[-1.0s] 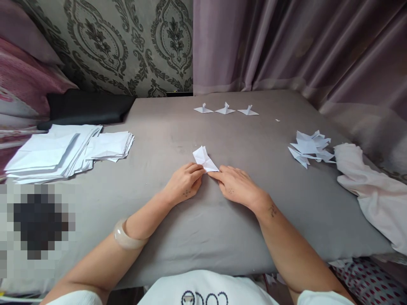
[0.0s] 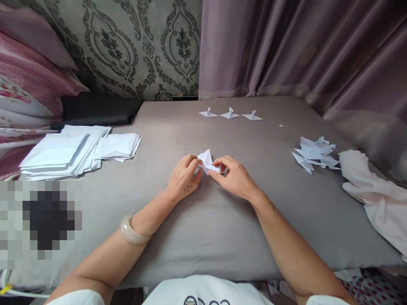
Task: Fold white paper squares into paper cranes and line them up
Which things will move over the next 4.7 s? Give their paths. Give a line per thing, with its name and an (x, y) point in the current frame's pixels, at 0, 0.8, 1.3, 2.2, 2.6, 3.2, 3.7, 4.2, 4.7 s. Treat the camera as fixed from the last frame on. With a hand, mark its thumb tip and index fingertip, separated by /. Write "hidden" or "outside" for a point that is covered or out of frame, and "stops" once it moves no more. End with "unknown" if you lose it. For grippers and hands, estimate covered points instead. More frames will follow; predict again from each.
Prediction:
partly folded white paper crane: (207, 162) (198, 154) (199, 163) (202, 164) (205, 165) (205, 167) (207, 173) (203, 170) (204, 167)
left hand: (200, 169)/(203, 164) (189, 152)/(190, 157) (192, 156)/(194, 160) (197, 159)/(197, 153) (201, 164)/(200, 158) (202, 166)/(203, 162) (204, 168)/(202, 170) (199, 162)/(199, 164) (199, 161)/(201, 159)
right hand: (212, 172)/(212, 168) (235, 147)/(233, 148) (208, 167)/(213, 161) (211, 162)/(211, 156) (211, 163)/(210, 155) (211, 164)/(208, 161) (209, 165)/(206, 163) (216, 167)/(209, 167) (209, 172)/(206, 161)

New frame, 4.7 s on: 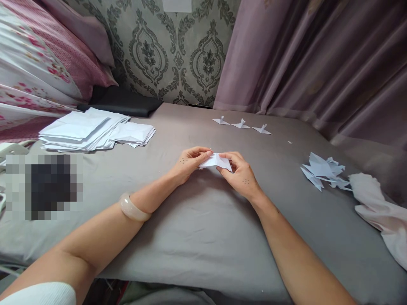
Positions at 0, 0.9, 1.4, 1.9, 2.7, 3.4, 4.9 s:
left hand: (212, 154)/(213, 155) (219, 169)/(216, 156) (216, 162)/(212, 146) (215, 160)/(216, 153) (220, 161)/(214, 158) (219, 163)/(217, 161) (216, 158)/(211, 155)

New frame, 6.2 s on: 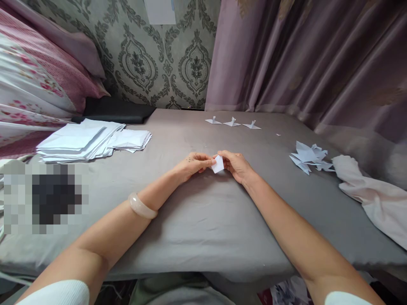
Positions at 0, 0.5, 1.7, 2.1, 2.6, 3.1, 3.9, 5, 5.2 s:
partly folded white paper crane: (218, 164) (214, 154) (212, 160) (212, 160) (212, 160) (212, 161) (212, 161) (214, 151) (214, 151)
left hand: (217, 163)/(214, 166) (209, 154)/(208, 156) (209, 156)/(207, 160) (209, 157)/(205, 161) (209, 156)/(210, 157) (201, 162)/(210, 165) (208, 156)/(206, 158) (216, 154)/(214, 151) (215, 154)/(214, 155)
right hand: (217, 152)/(214, 158) (221, 155)/(215, 157) (217, 157)/(217, 162) (216, 157)/(217, 163) (217, 158)/(218, 160) (220, 162)/(212, 163) (224, 162)/(214, 163) (219, 153)/(217, 151) (218, 153)/(218, 153)

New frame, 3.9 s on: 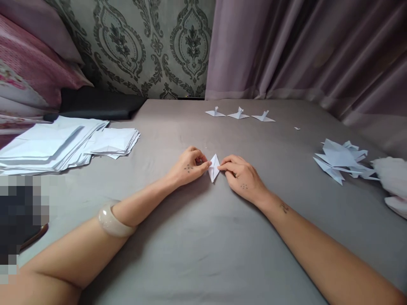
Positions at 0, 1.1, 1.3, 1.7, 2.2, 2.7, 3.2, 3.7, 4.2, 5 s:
partly folded white paper crane: (214, 168) (216, 160) (216, 159) (214, 170) stops
left hand: (209, 163)/(206, 164) (219, 165)/(217, 157) (217, 163)/(216, 163) (207, 170)/(211, 172) (208, 172)/(211, 174) (209, 169)/(208, 172) (210, 168)/(206, 173) (211, 169)/(206, 173) (209, 168)/(212, 172) (200, 178)/(206, 182)
right hand: (229, 170)/(217, 171) (223, 163)/(221, 158) (221, 163)/(222, 160) (225, 169)/(218, 172) (224, 175)/(218, 175) (218, 169)/(218, 175) (217, 168)/(221, 176) (216, 168)/(222, 177) (219, 169)/(219, 169) (231, 175)/(220, 180)

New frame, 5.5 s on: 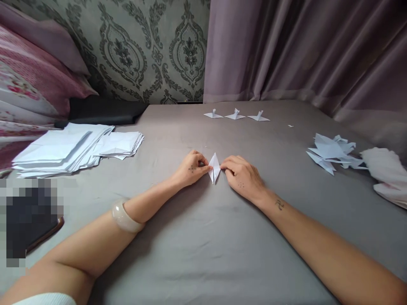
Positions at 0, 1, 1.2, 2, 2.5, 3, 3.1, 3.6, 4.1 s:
partly folded white paper crane: (214, 168) (221, 155) (220, 158) (217, 163) (215, 162) (215, 164) (215, 165) (221, 175) (219, 176)
left hand: (212, 168)/(207, 168) (217, 161)/(211, 152) (214, 158)/(208, 149) (219, 166)/(214, 165) (217, 161)/(211, 163) (219, 162)/(220, 163) (219, 163)/(218, 165) (224, 172)/(216, 178) (223, 173)/(214, 177)
right hand: (230, 168)/(220, 171) (227, 156)/(223, 159) (228, 157)/(223, 159) (221, 162)/(218, 162) (217, 167)/(214, 161) (219, 163)/(218, 161) (218, 163)/(219, 160) (220, 158)/(213, 167) (219, 156)/(214, 162)

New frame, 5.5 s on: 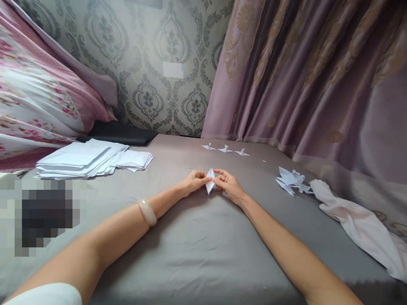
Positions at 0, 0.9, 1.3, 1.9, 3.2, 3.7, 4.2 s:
left hand: (215, 177)/(207, 182) (205, 182)/(209, 182) (203, 185)/(208, 185) (206, 182)/(206, 185) (206, 183)/(203, 186) (203, 188)/(207, 191) (200, 188)/(204, 193)
right hand: (213, 178)/(213, 171) (215, 184)/(211, 181) (216, 187)/(209, 184) (214, 182)/(212, 186) (213, 184)/(215, 188) (216, 186)/(208, 185) (220, 189)/(213, 190)

